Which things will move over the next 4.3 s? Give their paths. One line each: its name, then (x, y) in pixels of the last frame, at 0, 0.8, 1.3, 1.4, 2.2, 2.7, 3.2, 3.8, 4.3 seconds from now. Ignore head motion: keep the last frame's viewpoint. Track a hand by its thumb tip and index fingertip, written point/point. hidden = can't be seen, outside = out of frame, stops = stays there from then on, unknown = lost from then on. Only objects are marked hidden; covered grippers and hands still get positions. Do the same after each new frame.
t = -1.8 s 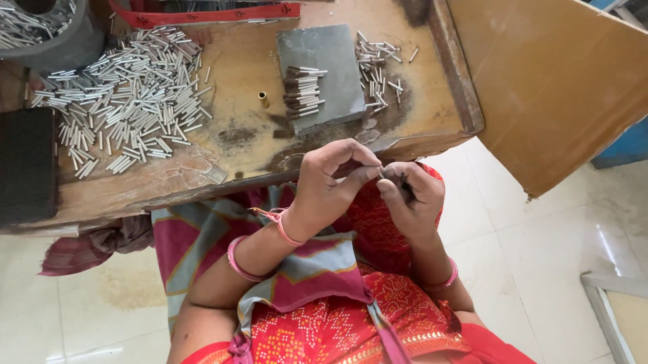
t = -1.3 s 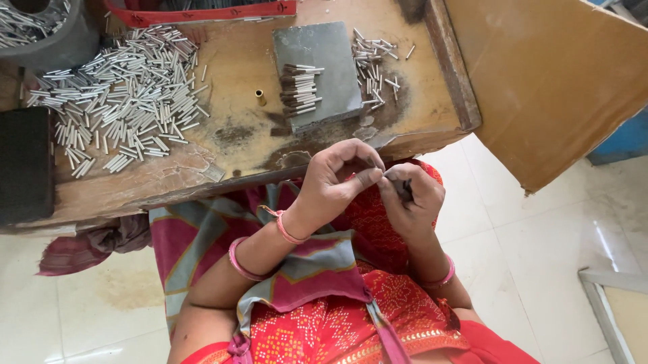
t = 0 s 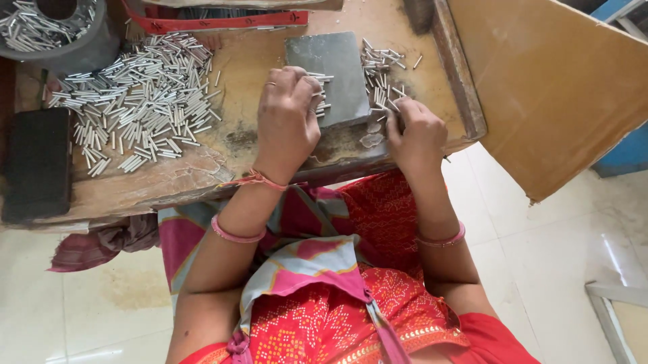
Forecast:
small metal ferrule with brown bristles: (393, 105) (379, 123) (373, 174) (357, 159) (388, 186) (388, 192) (378, 183) (313, 97) hidden
left hand: (319, 104)/(318, 94) (371, 122)/(371, 123) (366, 164)/(364, 158) (353, 155)/(351, 151) (381, 186)/(379, 181) (382, 186)/(378, 181) (372, 186)/(369, 179) (326, 117)/(323, 97) (349, 141)/(352, 132)
right hand: (391, 112)/(396, 105) (392, 146)/(382, 123) (382, 179)/(377, 152) (385, 185)/(376, 166) (387, 189)/(390, 189) (390, 192)/(395, 192) (385, 183)/(388, 184) (380, 137)/(384, 134) (372, 143)/(378, 136)

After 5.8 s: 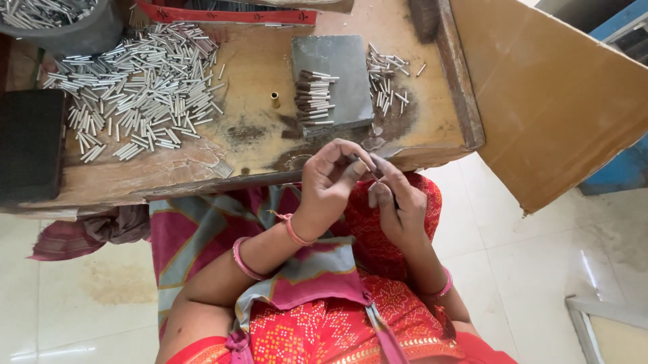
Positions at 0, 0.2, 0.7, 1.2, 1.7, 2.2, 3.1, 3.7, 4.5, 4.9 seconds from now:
small metal ferrule with brown bristles: (373, 174) (370, 170) (382, 192) (383, 198) (387, 202) (383, 194) hidden hidden hidden hidden
small metal ferrule with brown bristles: hidden hidden hidden hidden hidden hidden (394, 122) (388, 148) (366, 176) (382, 189)
tuft of dark bristles: hidden (402, 200) (405, 209) (404, 215) (403, 216) (401, 210) (414, 143) hidden hidden (403, 208)
left hand: (363, 164)/(364, 158) (364, 168)/(369, 165) (376, 192)/(379, 186) (375, 192)/(374, 189) (382, 200)/(376, 195) (379, 191)/(373, 180) (390, 120)/(387, 118) (380, 135)/(378, 133) (361, 171)/(363, 166) (376, 182)/(376, 179)
right hand: (381, 181)/(376, 158) (386, 188)/(381, 174) (387, 195)/(386, 191) (387, 204)/(394, 203) (385, 206)/(389, 202) (384, 195)/(388, 196) (392, 128)/(399, 127) (393, 151)/(390, 125) (377, 191)/(376, 163) (385, 193)/(388, 194)

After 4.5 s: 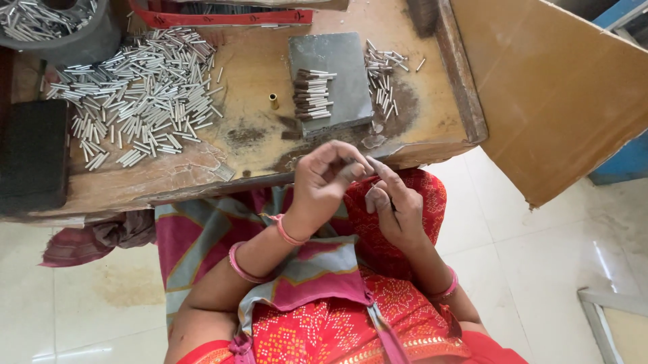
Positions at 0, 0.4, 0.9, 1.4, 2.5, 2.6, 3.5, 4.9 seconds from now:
small metal ferrule with brown bristles: (364, 172) (382, 184) (381, 192) (383, 195) hidden hidden hidden hidden
small metal ferrule with brown bristles: hidden hidden hidden hidden (398, 115) (403, 115) (380, 169) (391, 183)
tuft of dark bristles: hidden (404, 203) (402, 208) (403, 213) (418, 129) (418, 138) hidden (411, 200)
left hand: (360, 167)/(361, 162) (374, 178)/(374, 175) (378, 185)/(377, 181) (378, 185)/(372, 182) (396, 119)/(391, 101) (401, 121)/(400, 115) (374, 158)/(370, 158) (387, 186)/(377, 181)
right hand: (376, 187)/(375, 158) (385, 189)/(388, 189) (381, 193)/(385, 192) (383, 198)/(387, 199) (403, 118)/(405, 115) (404, 124)/(407, 121) (387, 174)/(386, 143) (395, 188)/(398, 186)

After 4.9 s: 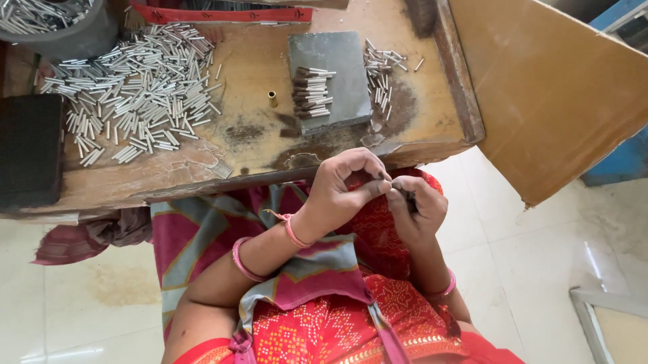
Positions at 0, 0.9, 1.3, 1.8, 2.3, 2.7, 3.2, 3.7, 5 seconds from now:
small metal ferrule with brown bristles: (390, 183) (338, 111) hidden hidden hidden hidden hidden hidden hidden
small metal ferrule with brown bristles: hidden hidden (389, 122) (382, 141) (376, 166) (372, 168) (384, 189) (370, 182) (383, 196)
tuft of dark bristles: (409, 200) (408, 145) (394, 141) (396, 160) (398, 180) (400, 197) (405, 210) (396, 230) (406, 214)
left hand: (386, 185)/(376, 181) (336, 115)/(332, 110) (332, 101)/(332, 95) (373, 128)/(372, 128) (376, 160)/(372, 159) (361, 155)/(361, 150) (376, 180)/(378, 179) (371, 180)/(372, 181) (377, 200)/(384, 193)
right hand: (393, 188)/(396, 186) (399, 123)/(404, 125) (385, 132)/(394, 127) (393, 157)/(385, 139) (383, 173)/(384, 143) (380, 184)/(377, 169) (388, 194)/(395, 194) (376, 210)/(382, 209) (384, 201)/(385, 199)

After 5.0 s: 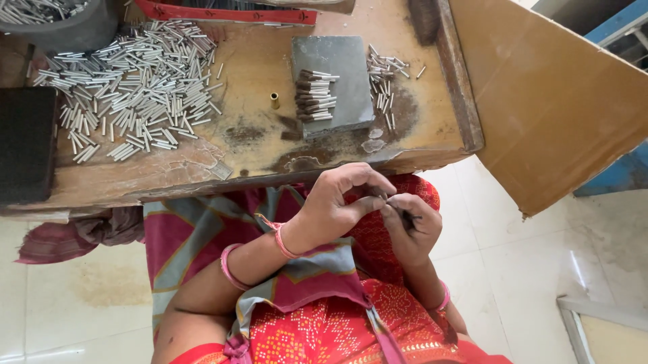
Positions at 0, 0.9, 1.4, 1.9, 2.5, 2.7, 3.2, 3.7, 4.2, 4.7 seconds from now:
small metal ferrule with brown bristles: (386, 199) (383, 206) (346, 121) hidden hidden hidden hidden hidden hidden hidden
small metal ferrule with brown bristles: hidden hidden hidden (383, 127) (399, 109) (388, 98) (396, 138) (398, 172) (389, 179) (395, 189)
tuft of dark bristles: (407, 218) (403, 221) (419, 133) (399, 139) (417, 130) (416, 140) (416, 164) (416, 189) (410, 200) (413, 206)
left hand: (380, 203)/(388, 197) (379, 197)/(373, 194) (329, 129)/(338, 121) (366, 128)/(373, 118) (394, 112)/(393, 110) (383, 92)/(381, 94) (386, 126)/(383, 124) (387, 170)/(392, 164) (382, 173)/(382, 169) (391, 190)/(383, 184)
right hand: (385, 204)/(386, 203) (385, 210)/(386, 210) (407, 117)/(414, 120) (388, 133)/(396, 125) (397, 117)/(402, 113) (410, 107)/(412, 89) (403, 142)/(401, 115) (396, 181)/(393, 169) (389, 186)/(396, 187) (394, 194)/(397, 191)

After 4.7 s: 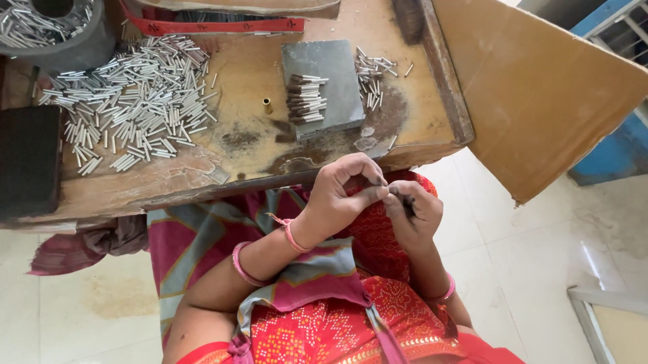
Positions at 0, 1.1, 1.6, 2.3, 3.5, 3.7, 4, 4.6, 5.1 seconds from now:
small metal ferrule with brown bristles: (392, 143) (382, 148) (371, 154) (365, 170) (364, 165) (363, 169) (363, 183) (361, 179) (363, 191)
tuft of dark bristles: (407, 205) (407, 162) (405, 174) (403, 194) hidden hidden hidden (387, 204) (385, 209)
left hand: (383, 190)/(374, 185) (377, 154)/(372, 133) (364, 145)/(362, 144) (361, 168)/(358, 162) (349, 156)/(352, 154) (353, 159)/(354, 157) (355, 174)/(354, 172) (353, 175)/(356, 172) (355, 180)/(354, 180)
right hand: (388, 194)/(391, 191) (387, 156)/(393, 150) (386, 167)/(379, 152) (390, 180)/(382, 160) (371, 173)/(366, 161) (370, 178)/(365, 166) (370, 186)/(369, 162) (366, 194)/(362, 179) (366, 196)/(372, 195)

